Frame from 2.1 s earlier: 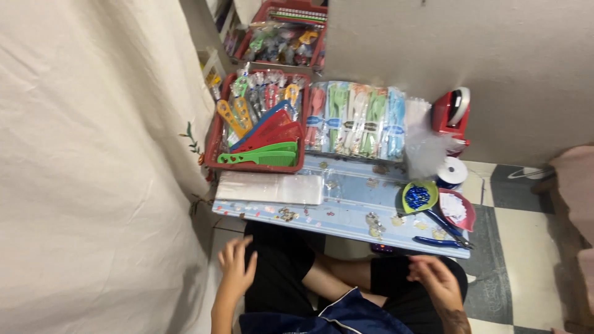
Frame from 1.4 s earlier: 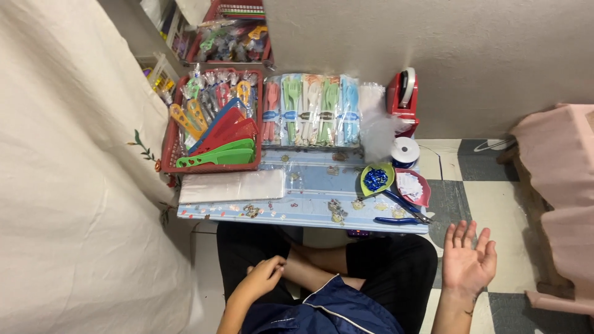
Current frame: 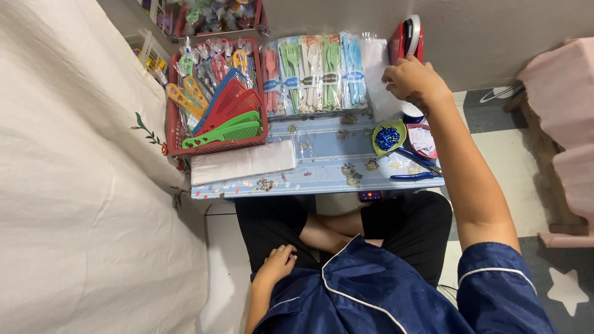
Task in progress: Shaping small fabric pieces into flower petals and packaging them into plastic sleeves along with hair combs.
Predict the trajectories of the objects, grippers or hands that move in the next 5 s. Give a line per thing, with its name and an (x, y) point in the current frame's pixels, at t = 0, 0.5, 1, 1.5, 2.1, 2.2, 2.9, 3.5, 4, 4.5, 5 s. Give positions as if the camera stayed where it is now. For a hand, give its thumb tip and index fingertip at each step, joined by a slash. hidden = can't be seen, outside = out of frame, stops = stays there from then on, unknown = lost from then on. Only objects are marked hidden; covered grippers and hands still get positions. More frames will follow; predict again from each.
green plastic comb: (225, 135) (225, 135) (225, 135) (225, 135) (225, 135) (225, 135) (225, 135) (225, 135) (226, 136) (282, 79) (319, 114)
clear plastic sleeve: hidden (386, 85) (389, 133) (335, 219) (334, 225) (331, 234) (313, 244) (280, 243) (269, 249) (284, 223) (295, 153)
left hand: (294, 258)/(295, 252) (298, 260)/(299, 253) (304, 231)/(306, 213) (333, 211)/(328, 169) (325, 217)/(327, 204) (323, 224)/(321, 215) (305, 237)/(302, 231) (272, 250)/(269, 244) (263, 254)/(260, 250) (279, 210)/(274, 210) (296, 148)/(297, 134)
right hand: (390, 88)/(388, 80) (413, 106)/(400, 79) (426, 130)/(424, 116) (351, 206)/(338, 172) (345, 202)/(341, 190) (340, 215)/(337, 206) (311, 233)/(307, 230) (270, 183)/(265, 180) (253, 130)/(243, 121) (295, 81)/(277, 89) (322, 116)/(309, 117)

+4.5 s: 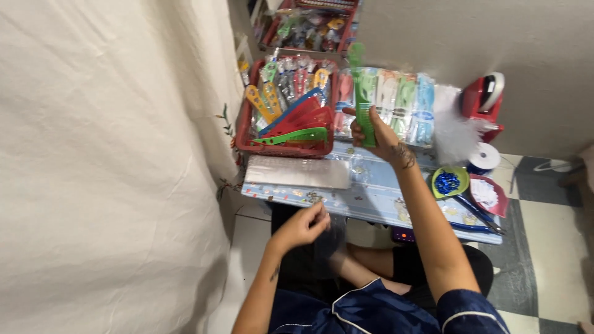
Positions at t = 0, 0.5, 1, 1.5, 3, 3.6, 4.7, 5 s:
green plastic comb: (363, 100) (382, 140) (394, 138) (375, 144) (349, 166) (347, 172) (347, 206) (328, 201)
clear plastic sleeve: (330, 238) (347, 172) (351, 174) (349, 178) (341, 185) (340, 188) (347, 199) (331, 195)
left hand: (328, 223)/(323, 222) (350, 167)/(353, 153) (346, 168)/(347, 157) (349, 165)/(345, 152) (350, 161)/(345, 144) (351, 166)/(347, 143) (354, 174)/(354, 150) (353, 172)/(353, 153)
right hand: (372, 105)/(348, 108) (382, 142)/(367, 140) (383, 140)/(375, 132) (364, 153)/(365, 148) (359, 155)/(354, 154) (360, 153)/(359, 156) (373, 150)/(376, 136) (373, 160)/(377, 145)

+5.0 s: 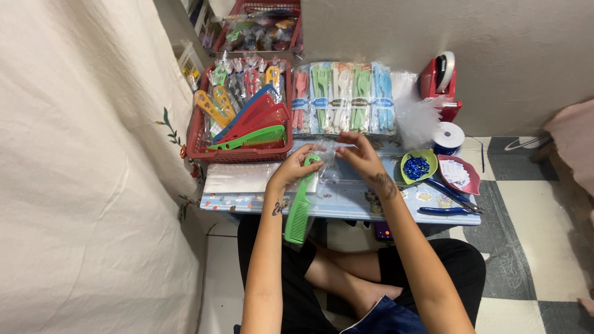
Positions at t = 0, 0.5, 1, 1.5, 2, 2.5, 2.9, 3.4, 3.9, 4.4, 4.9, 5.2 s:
small white paper label: hidden hidden (449, 155) (395, 144) (340, 125) (327, 126) (327, 138) (325, 130) (325, 135) (321, 148) (319, 150) (321, 160)
left hand: (324, 165)/(322, 146) (320, 160)/(322, 147) (321, 157)/(322, 145) (322, 161)/(321, 148) (325, 160)/(324, 152) (325, 161)/(322, 153) (322, 157)/(322, 153) (322, 156)/(317, 158) (323, 156)/(316, 158) (314, 146)/(316, 153) (307, 146)/(313, 144) (310, 139)/(317, 137)
right hand: (341, 149)/(343, 134) (454, 166)/(449, 154) (459, 160)/(452, 154) (404, 154)/(394, 133) (347, 119)/(347, 113) (330, 119)/(328, 115) (325, 129)/(325, 126) (329, 126)/(328, 121) (328, 127)/(327, 123) (321, 143)/(320, 134) (317, 141)/(321, 140) (320, 146)/(321, 145)

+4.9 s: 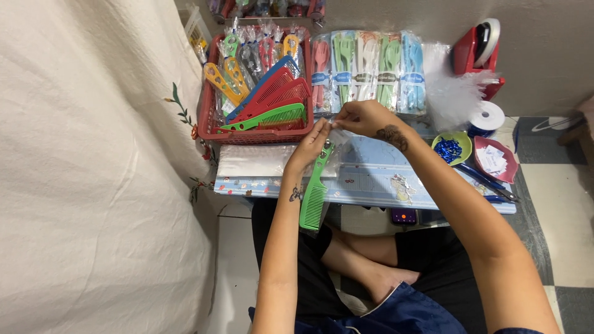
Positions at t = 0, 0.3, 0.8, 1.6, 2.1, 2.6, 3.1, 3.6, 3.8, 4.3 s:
green plastic comb: (316, 184) (318, 182) (342, 167) (325, 167) (333, 179) (338, 172) (347, 180) (344, 185) (336, 184) (339, 184)
clear plastic sleeve: (320, 180) (322, 179) (345, 164) (329, 166) (336, 175) (341, 169) (350, 176) (346, 181) (339, 181) (342, 183)
small white paper label: (340, 135) (340, 145) (356, 138) (346, 141) (338, 185) (339, 209) (356, 216) (351, 221) (339, 219) (338, 220)
left hand: (325, 130)/(331, 128) (329, 123)/(335, 120) (332, 130)/(337, 135) (338, 136)/(336, 141) (322, 121)/(338, 132) (337, 136)/(335, 133) (342, 130)/(339, 129) (349, 134)/(344, 134) (350, 135)/(348, 133) (349, 137)/(344, 137)
right hand: (338, 125)/(342, 124) (341, 130)/(342, 129) (354, 116)/(354, 118) (353, 139)/(357, 125) (356, 133)/(356, 134) (353, 124)/(362, 105) (354, 133)/(356, 135) (350, 137)/(354, 139) (348, 137)/(353, 139) (353, 134)/(361, 136)

